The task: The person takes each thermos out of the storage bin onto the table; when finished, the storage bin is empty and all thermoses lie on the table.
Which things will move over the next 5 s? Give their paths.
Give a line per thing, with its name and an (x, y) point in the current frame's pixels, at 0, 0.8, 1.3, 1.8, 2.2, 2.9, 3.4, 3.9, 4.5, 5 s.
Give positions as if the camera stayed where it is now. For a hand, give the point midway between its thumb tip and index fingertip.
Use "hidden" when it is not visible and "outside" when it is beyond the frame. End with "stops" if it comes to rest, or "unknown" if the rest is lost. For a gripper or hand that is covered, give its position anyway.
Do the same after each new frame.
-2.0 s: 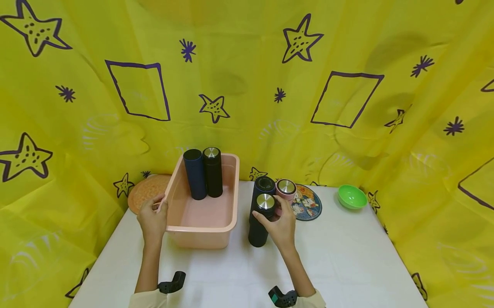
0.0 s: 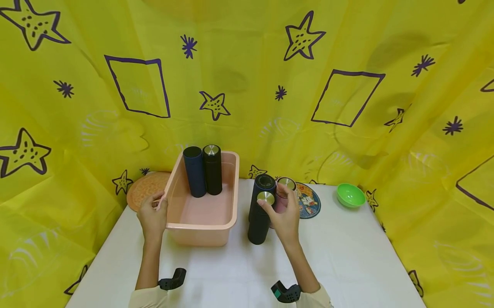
right hand: (272, 193) (251, 153) (223, 148) (218, 152) (218, 153) (217, 154) (217, 157) (216, 159) (218, 155) (220, 150)

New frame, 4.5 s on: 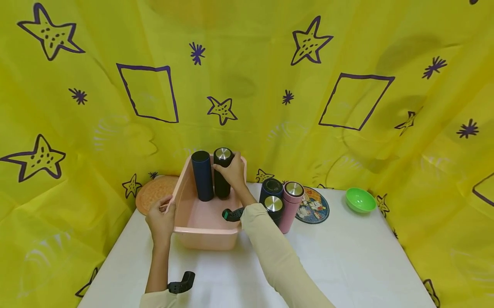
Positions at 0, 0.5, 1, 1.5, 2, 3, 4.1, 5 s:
black thermos with silver lid: (222, 173) (224, 171) (224, 165) (224, 165) (231, 172) (256, 207) (299, 225) (291, 225)
right hand: (226, 159) (227, 154) (226, 147) (225, 145) (233, 149) (261, 185) (305, 210) (299, 210)

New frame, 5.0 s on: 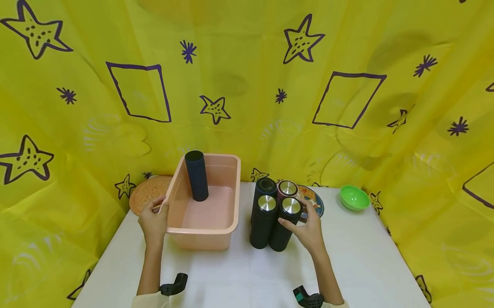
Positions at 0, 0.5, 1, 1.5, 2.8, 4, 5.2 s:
right hand: (292, 209) (293, 210) (293, 212) (296, 210) (283, 178) (210, 162) (200, 157)

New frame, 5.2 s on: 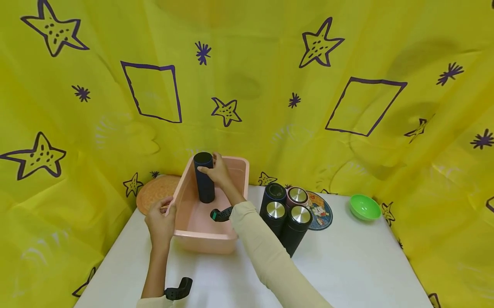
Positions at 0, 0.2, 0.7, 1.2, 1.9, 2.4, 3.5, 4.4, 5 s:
navy blue thermos: (205, 178) (205, 178) (205, 178) (207, 179) (208, 175) (214, 170) (258, 194) (273, 235) (276, 247)
right hand: (210, 159) (208, 161) (206, 163) (208, 166) (210, 159) (218, 149) (266, 171) (280, 218) (283, 233)

